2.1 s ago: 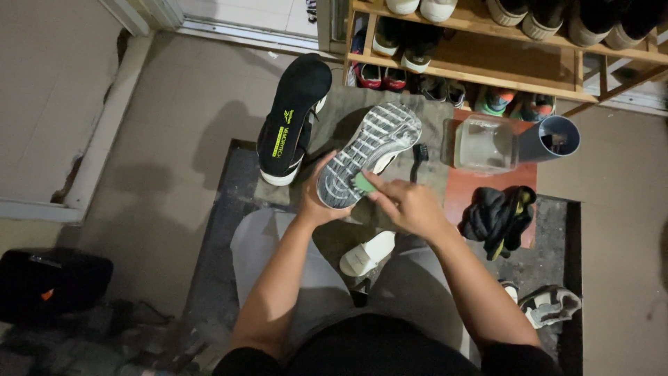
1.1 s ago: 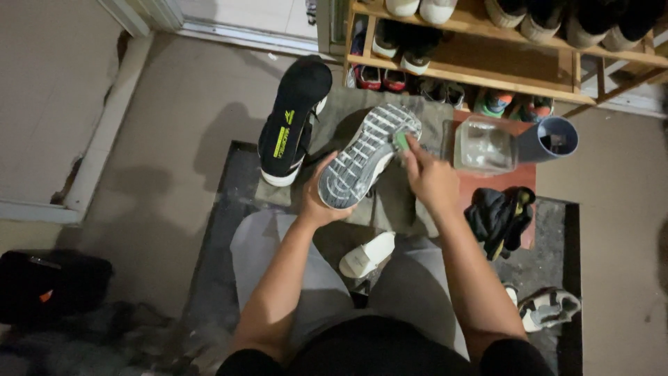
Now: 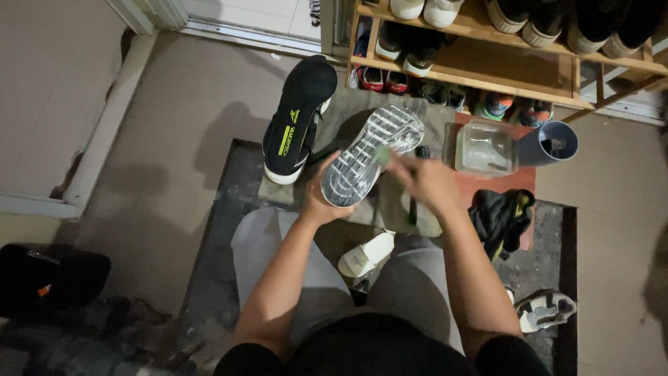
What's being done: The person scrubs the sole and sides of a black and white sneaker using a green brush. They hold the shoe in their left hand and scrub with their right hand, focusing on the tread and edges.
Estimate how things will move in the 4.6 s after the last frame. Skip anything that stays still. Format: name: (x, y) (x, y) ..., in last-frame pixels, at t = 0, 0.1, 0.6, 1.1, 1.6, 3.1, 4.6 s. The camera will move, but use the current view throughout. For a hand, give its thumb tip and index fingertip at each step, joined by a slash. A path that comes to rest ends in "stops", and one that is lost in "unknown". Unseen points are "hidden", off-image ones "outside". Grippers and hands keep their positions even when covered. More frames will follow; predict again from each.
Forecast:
green scrub brush: (383, 157) (396, 142) (354, 188) (361, 178) (397, 138) (392, 147) (412, 129)
right hand: (386, 171)/(387, 159) (389, 164)/(390, 150) (363, 201)/(364, 190) (377, 188)/(380, 178) (397, 161)/(397, 145) (397, 165)/(404, 155) (430, 143)/(428, 135)

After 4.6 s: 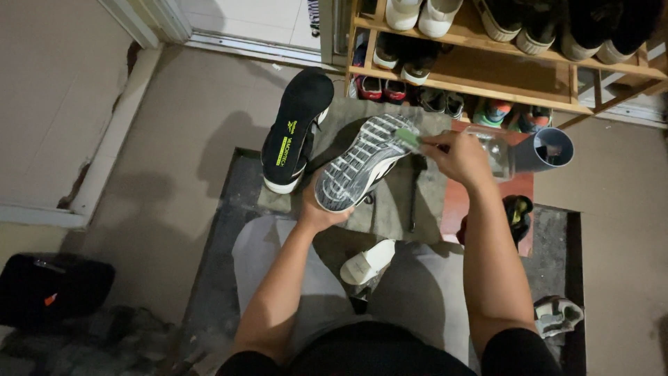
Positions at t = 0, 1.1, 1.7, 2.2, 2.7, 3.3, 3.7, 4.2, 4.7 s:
green scrub brush: (408, 138) (406, 140) (408, 136) (398, 150) (400, 150) (371, 192) (399, 176) (423, 171) (389, 161)
left hand: (350, 206)/(333, 169) (351, 206)/(330, 168) (348, 204)/(332, 168) (351, 207)/(332, 168) (354, 208)/(331, 170) (353, 208)/(331, 170) (352, 207)/(329, 170) (341, 181)/(326, 172) (353, 193)/(339, 174)
right hand: (426, 151)/(424, 143) (420, 154)/(417, 147) (422, 151)/(421, 145) (417, 157)/(414, 152) (405, 169)/(407, 160) (384, 208)/(382, 195) (407, 195)/(409, 183) (430, 190)/(431, 175) (389, 181)/(394, 164)

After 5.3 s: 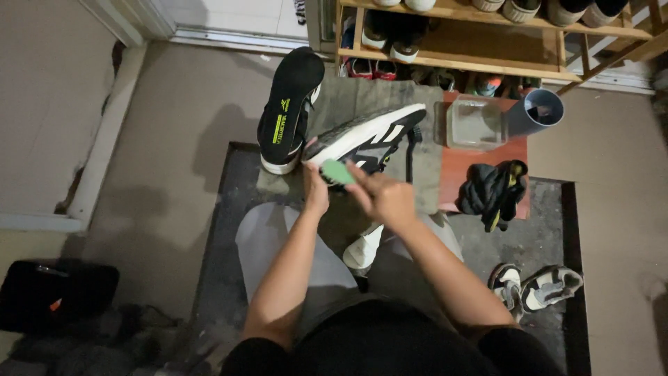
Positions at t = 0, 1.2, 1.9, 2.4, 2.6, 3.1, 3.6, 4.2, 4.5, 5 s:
green scrub brush: (336, 172) (382, 125) (363, 143) (379, 134) (385, 131) (370, 140) (372, 140) (414, 117) (393, 128) (396, 128)
left hand: (314, 146)/(313, 135) (320, 167)/(322, 138) (319, 169)/(322, 137) (323, 168)/(322, 138) (323, 169)/(321, 139) (325, 170)/(323, 138) (327, 172)/(323, 140) (366, 181)/(339, 151) (364, 181)/(341, 152) (362, 177)/(342, 154)
right hand: (356, 183)/(361, 172) (380, 152)/(383, 134) (373, 157)/(373, 137) (379, 153)/(379, 134) (389, 151)/(392, 129) (376, 155)/(382, 133) (378, 156)/(381, 132) (410, 142)/(414, 119) (396, 149)/(398, 128) (392, 155)/(393, 143)

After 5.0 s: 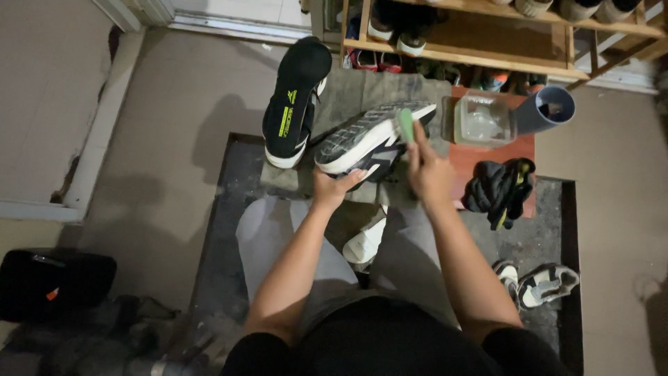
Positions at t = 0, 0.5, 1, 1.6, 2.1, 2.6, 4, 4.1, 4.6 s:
green scrub brush: (405, 124) (357, 152) (357, 152) (369, 141) (357, 148) (340, 158) (385, 129) (422, 113) (428, 112)
right hand: (400, 151)/(401, 139) (371, 175)/(367, 154) (367, 175)/(365, 149) (376, 159)/(376, 138) (368, 166)/(366, 142) (355, 171)/(352, 153) (391, 149)/(393, 131) (417, 136)/(423, 117) (427, 137)/(431, 113)

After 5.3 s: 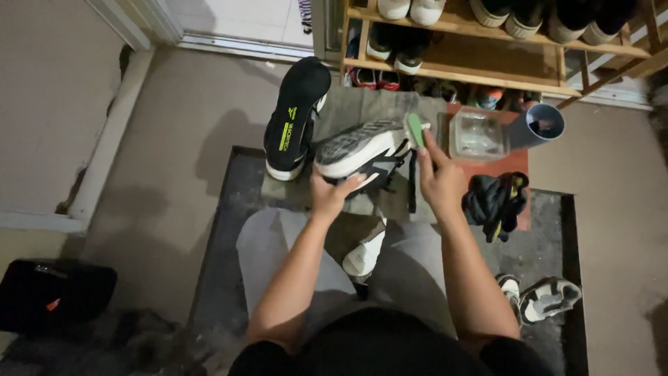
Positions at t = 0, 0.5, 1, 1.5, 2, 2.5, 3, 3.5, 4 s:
black and white sneaker: (368, 155) (379, 163) (382, 143) (383, 141) (394, 141) (411, 150) (381, 104) (380, 133) (377, 134)
green scrub brush: (414, 129) (434, 152) (422, 148) (411, 128) (419, 117) (464, 99) (425, 162) (446, 185) (396, 207)
left hand: (367, 176)/(340, 150) (393, 177)/(385, 111) (394, 151)/(390, 70) (404, 139)/(371, 67) (403, 147)/(388, 75) (424, 167)/(416, 98) (384, 138)/(412, 129) (382, 186)/(406, 185) (396, 189)/(399, 166)
right hand: (423, 148)/(426, 128) (438, 167)/(436, 139) (434, 163)/(438, 143) (423, 145)/(430, 121) (430, 139)/(436, 112) (479, 104)/(468, 112) (406, 165)/(428, 133) (434, 193)/(446, 178) (416, 213)/(412, 204)

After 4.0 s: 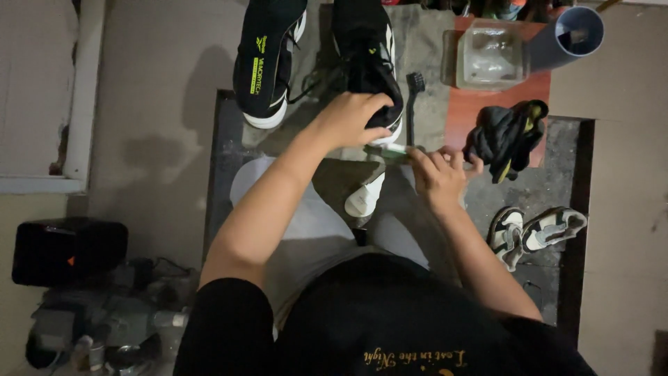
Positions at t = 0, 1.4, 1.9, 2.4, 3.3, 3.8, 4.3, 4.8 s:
black and white sneaker: (366, 65) (361, 62) (332, 74) (329, 77) (357, 94) stops
green scrub brush: (390, 153) (401, 142) (418, 127) (379, 145) (343, 143) (374, 90) (364, 103) (396, 91)
left hand: (390, 132)/(394, 103) (399, 121)/(385, 118) (344, 143)/(332, 127) (335, 128)/(329, 128) (325, 115)/(317, 112) (324, 116)/(319, 119) (323, 117)/(315, 126) (324, 115)/(315, 126)
right hand: (413, 157)/(409, 148) (405, 140)/(428, 138) (420, 138)/(434, 132) (382, 159)/(384, 137) (360, 152)/(362, 136) (375, 118)/(386, 105) (368, 131)/(378, 125) (401, 118)/(404, 95)

